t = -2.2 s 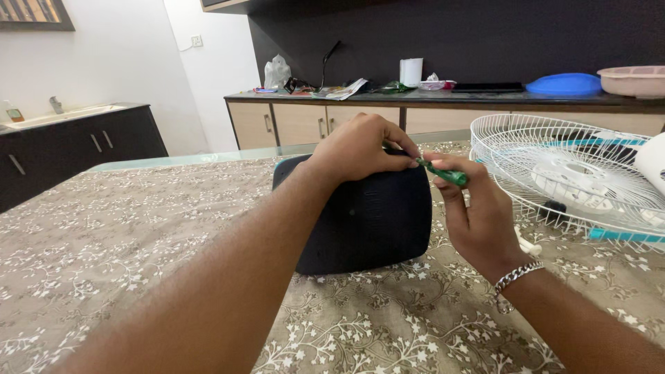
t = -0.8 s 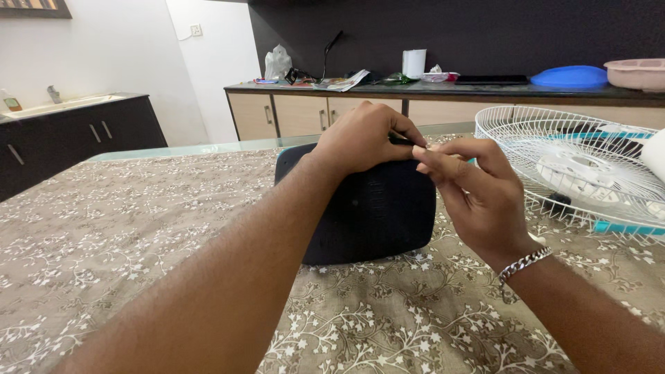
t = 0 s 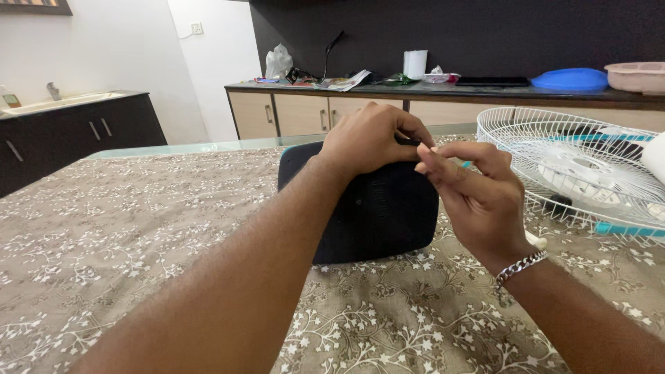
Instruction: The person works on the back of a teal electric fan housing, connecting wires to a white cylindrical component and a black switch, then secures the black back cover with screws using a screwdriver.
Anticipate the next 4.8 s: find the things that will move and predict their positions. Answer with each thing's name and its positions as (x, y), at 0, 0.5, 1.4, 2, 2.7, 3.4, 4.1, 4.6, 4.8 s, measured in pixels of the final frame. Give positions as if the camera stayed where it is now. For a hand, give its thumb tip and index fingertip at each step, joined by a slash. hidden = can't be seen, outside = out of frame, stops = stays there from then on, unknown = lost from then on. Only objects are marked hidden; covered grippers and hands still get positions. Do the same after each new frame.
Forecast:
green screwdriver: (464, 163) (468, 159) (433, 152) (437, 148) (455, 154) (450, 156) (446, 158) stops
right hand: (425, 172)/(416, 150) (432, 168)/(428, 150) (444, 168)/(433, 148) (447, 162)/(448, 147) (462, 163)/(459, 119) (430, 170)/(431, 152) (434, 168)/(446, 155) (441, 161)/(437, 142) (435, 165)/(442, 149)

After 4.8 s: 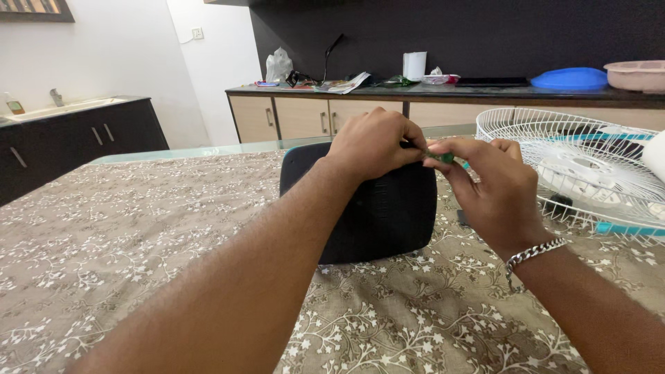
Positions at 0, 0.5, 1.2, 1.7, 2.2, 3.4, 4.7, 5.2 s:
green screwdriver: (442, 157) (443, 161) (445, 161) (466, 141) (550, 181) (537, 219) (331, 168) (331, 167)
left hand: (422, 157)/(421, 150) (422, 159)/(421, 151) (417, 155)/(415, 137) (426, 164)/(422, 140) (405, 148)/(404, 124) (301, 198)/(291, 188) (310, 186)/(306, 152) (309, 187)/(307, 148)
right hand: (433, 167)/(440, 151) (439, 177)/(438, 146) (425, 169)/(436, 156) (467, 126)/(473, 128) (523, 193)/(528, 199) (518, 229)/(552, 240) (308, 181)/(306, 178) (307, 176)/(310, 166)

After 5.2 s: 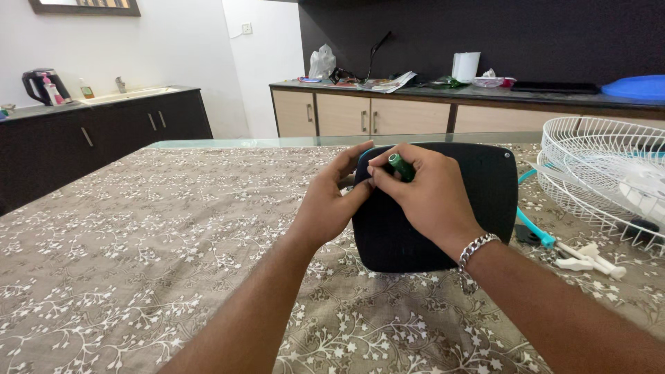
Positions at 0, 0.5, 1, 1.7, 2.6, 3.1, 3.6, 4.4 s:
green screwdriver: (399, 165) (397, 170) (431, 138) (412, 164) (412, 162) (412, 161) (408, 166) (402, 168)
small silver screw: hidden hidden (382, 168) hidden (376, 165) stops
left hand: (371, 185)/(371, 144) (374, 181)/(366, 150) (375, 171)/(370, 159) (374, 167)/(369, 155) (374, 166)/(369, 153) (373, 167)/(370, 154) (374, 170)/(363, 155) (370, 173)/(368, 163)
right hand: (373, 173)/(376, 163) (372, 176)/(373, 166) (446, 104)/(441, 132) (399, 173)/(411, 149) (400, 172)/(407, 151) (400, 172)/(409, 150) (397, 179)/(405, 156) (387, 183)/(391, 142)

